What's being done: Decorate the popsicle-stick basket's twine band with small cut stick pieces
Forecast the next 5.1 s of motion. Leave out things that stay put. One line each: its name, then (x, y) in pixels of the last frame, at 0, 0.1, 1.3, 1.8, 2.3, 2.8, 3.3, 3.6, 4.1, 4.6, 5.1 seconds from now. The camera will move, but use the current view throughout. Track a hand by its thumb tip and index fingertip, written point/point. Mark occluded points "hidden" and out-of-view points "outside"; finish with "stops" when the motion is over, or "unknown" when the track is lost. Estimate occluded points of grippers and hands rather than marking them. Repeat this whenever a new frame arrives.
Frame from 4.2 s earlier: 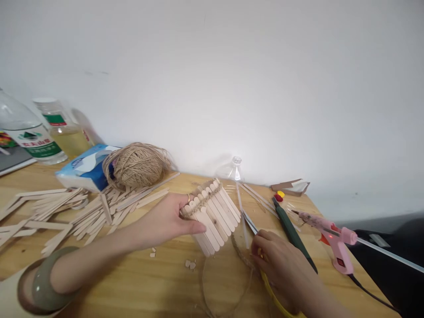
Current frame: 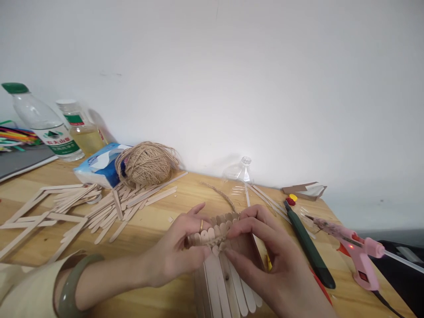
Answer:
popsicle-stick basket: (225, 267) (224, 267) (223, 267) (223, 267) (223, 267) (223, 263) (221, 259) (222, 256) (221, 246) (228, 220) (205, 199)
small cut stick piece: (216, 250) (215, 250) (215, 254) (216, 254) (215, 255) (214, 249) (216, 248) (217, 249) (216, 241) hidden hidden
left hand: (215, 252)/(205, 256) (215, 250)/(207, 257) (208, 248)/(208, 260) (207, 250)/(209, 256) (215, 258)/(203, 264) (213, 248)/(202, 254) (213, 253)/(205, 258) (210, 252)/(203, 256) (213, 244)/(206, 247) (212, 213)/(219, 215) (200, 192)/(200, 200)
right hand: (230, 246)/(224, 241) (231, 244)/(225, 240) (227, 243)/(227, 245) (226, 243)/(228, 248) (229, 249)/(228, 248) (235, 238)/(231, 245) (234, 242)/(226, 249) (238, 245)/(227, 249) (245, 245)/(228, 236) (229, 231)/(241, 188) (244, 230)/(249, 251)

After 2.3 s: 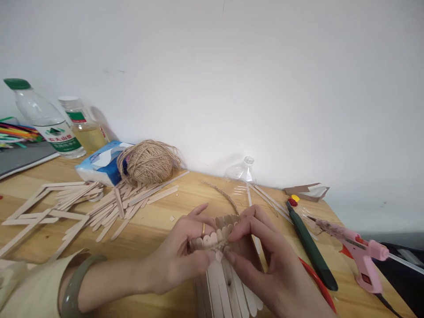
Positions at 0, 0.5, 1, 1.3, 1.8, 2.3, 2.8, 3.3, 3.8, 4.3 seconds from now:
popsicle-stick basket: (227, 269) (228, 264) (225, 260) (226, 257) (225, 246) (231, 220) (208, 199) (202, 203) stops
red and yellow scissors: (308, 269) (308, 269) (308, 269) (308, 269) (308, 269) (308, 269) (308, 269) (308, 269) (308, 269) (290, 263)
small cut stick piece: (219, 256) (218, 250) (220, 249) (220, 249) (219, 241) hidden hidden hidden hidden hidden
small cut stick piece: hidden hidden hidden hidden hidden hidden (224, 248) (223, 244) (229, 258) (227, 255)
left hand: (219, 259)/(206, 265) (217, 249)/(205, 254) (216, 254)/(208, 259) (213, 252)/(206, 257) (216, 245)/(209, 247) (215, 213)/(223, 215) (203, 192)/(202, 200) (199, 198)/(195, 209) (231, 270)/(235, 249) (230, 253)/(227, 250)
right hand: (233, 250)/(232, 250) (240, 239)/(236, 246) (239, 243)/(230, 250) (242, 246)/(232, 250) (250, 246)/(232, 238) (233, 231)/(244, 188) (247, 231)/(252, 252) (231, 247)/(224, 250) (225, 258)/(228, 258) (287, 268)/(275, 267)

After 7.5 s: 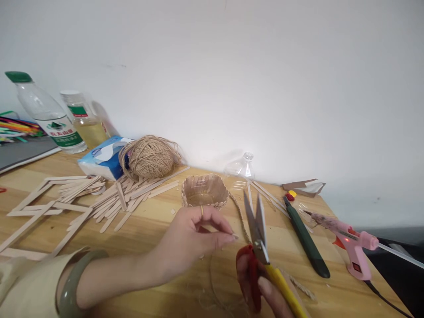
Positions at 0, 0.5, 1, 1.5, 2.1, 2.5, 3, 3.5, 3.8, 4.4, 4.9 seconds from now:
popsicle-stick basket: (205, 193) (205, 193) (205, 193) (205, 193) (205, 193) (205, 192) (222, 219) (231, 216) (235, 211) stops
red and yellow scissors: (262, 256) (291, 242) (288, 247) (276, 240) (323, 277) stops
small cut stick piece: (235, 236) (240, 263) (239, 251) (237, 240) (231, 221) (243, 211) (231, 219) (228, 218) (227, 217) (228, 221) (229, 223)
left hand: (236, 236)/(231, 237) (235, 254)/(246, 264) (244, 253)/(237, 251) (236, 239)/(234, 240) (231, 217)/(230, 223) (196, 204)/(202, 205) (220, 205)/(220, 197) (223, 207)/(220, 197) (221, 207)/(219, 198) (222, 209)/(220, 200) (224, 212)/(222, 202)
right hand: (253, 275)/(240, 275) (240, 253)/(244, 250) (238, 251)/(239, 247) (275, 258)/(279, 243) (228, 224)/(231, 225) (246, 207)/(249, 210) (238, 217)/(227, 226) (239, 218)/(233, 225) (235, 223)/(228, 220) (234, 224)/(229, 227) (234, 225)/(230, 227)

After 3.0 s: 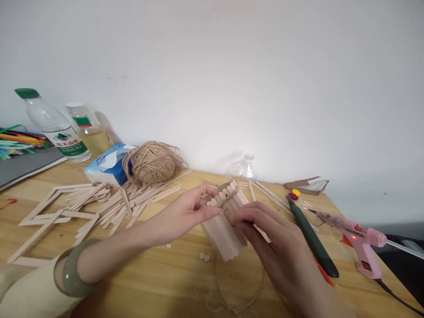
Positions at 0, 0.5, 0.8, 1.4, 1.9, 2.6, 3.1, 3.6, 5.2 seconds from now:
popsicle-stick basket: (225, 221) (233, 218) (237, 213) (236, 212) (237, 214) (235, 217) (236, 218) (238, 219) (201, 187)
small cut stick piece: hidden (224, 214) (225, 213) (226, 215) (227, 219) (219, 224) (223, 222) (225, 223) hidden
small cut stick piece: (234, 221) (230, 220) (230, 219) (231, 223) (231, 226) (224, 229) (230, 229) (230, 231) hidden
left hand: (222, 207)/(222, 200) (225, 210)/(222, 200) (223, 210)/(222, 200) (224, 212)/(222, 202) (226, 215)/(224, 204) (227, 229)/(217, 213) (231, 230)/(221, 209) (230, 233)/(221, 211) (197, 198)/(204, 195)
right hand: (240, 219)/(230, 228) (241, 219)/(236, 227) (238, 225)/(231, 222) (237, 226)/(232, 229) (237, 227)/(233, 229) (228, 230)/(225, 232) (239, 233)/(233, 238) (239, 233)/(233, 236) (319, 256)/(314, 249)

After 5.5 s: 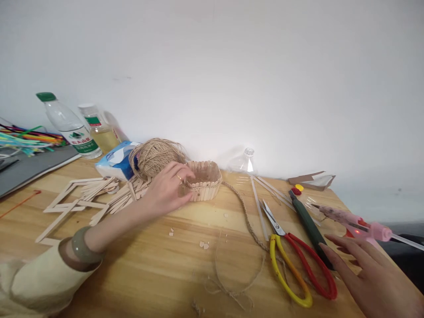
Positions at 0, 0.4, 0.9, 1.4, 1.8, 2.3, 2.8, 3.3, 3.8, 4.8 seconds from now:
popsicle-stick basket: (202, 181) (201, 180) (200, 176) (224, 198) (222, 201) (226, 200) (228, 202) (225, 207) stops
small cut stick piece: hidden hidden hidden (211, 200) (209, 201) (213, 203) (215, 206) (214, 210) stops
small cut stick piece: hidden hidden hidden hidden (214, 207) (217, 209) (220, 211) (219, 215) stops
left hand: (192, 189)/(195, 180) (197, 197)/(194, 196) (196, 187)/(199, 183) (230, 211)/(207, 196) (225, 209)/(206, 199) (211, 199)/(208, 202) (214, 203)/(208, 206) (213, 208)/(205, 208) (216, 217)/(204, 209) (210, 218)/(204, 209)
right hand: (326, 248)/(324, 241) (318, 249)/(319, 233) (302, 238)/(301, 227) (223, 213)/(221, 208) (221, 213)/(216, 209) (223, 211)/(219, 212) (226, 213)/(221, 211) (223, 216)/(219, 216) (224, 218)/(220, 221) (227, 219)/(220, 221)

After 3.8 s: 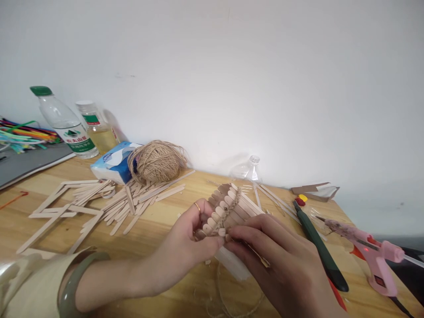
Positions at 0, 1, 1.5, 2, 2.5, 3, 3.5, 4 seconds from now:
popsicle-stick basket: (232, 228) (233, 227) (233, 227) (233, 223) (212, 180) (207, 176) (216, 189) (227, 226)
small cut stick piece: (222, 232) (221, 231) (221, 233) (220, 230) (195, 184) (193, 178) (202, 192) (218, 227)
small cut stick piece: (208, 261) (208, 261) (208, 261) (208, 261) (208, 261) (206, 261) (225, 254) (225, 227)
left hand: (226, 237)/(212, 226) (218, 238)/(212, 226) (219, 240)/(212, 228) (226, 234)/(209, 224) (200, 186)/(189, 180) (196, 181)/(187, 174) (206, 196)/(195, 188) (223, 234)/(211, 219)
right hand: (234, 238)/(229, 241) (237, 240)/(229, 242) (236, 241)/(228, 241) (237, 236)/(227, 242) (232, 235)/(227, 241) (213, 258)/(208, 263) (226, 246)/(224, 261) (238, 225)/(228, 231)

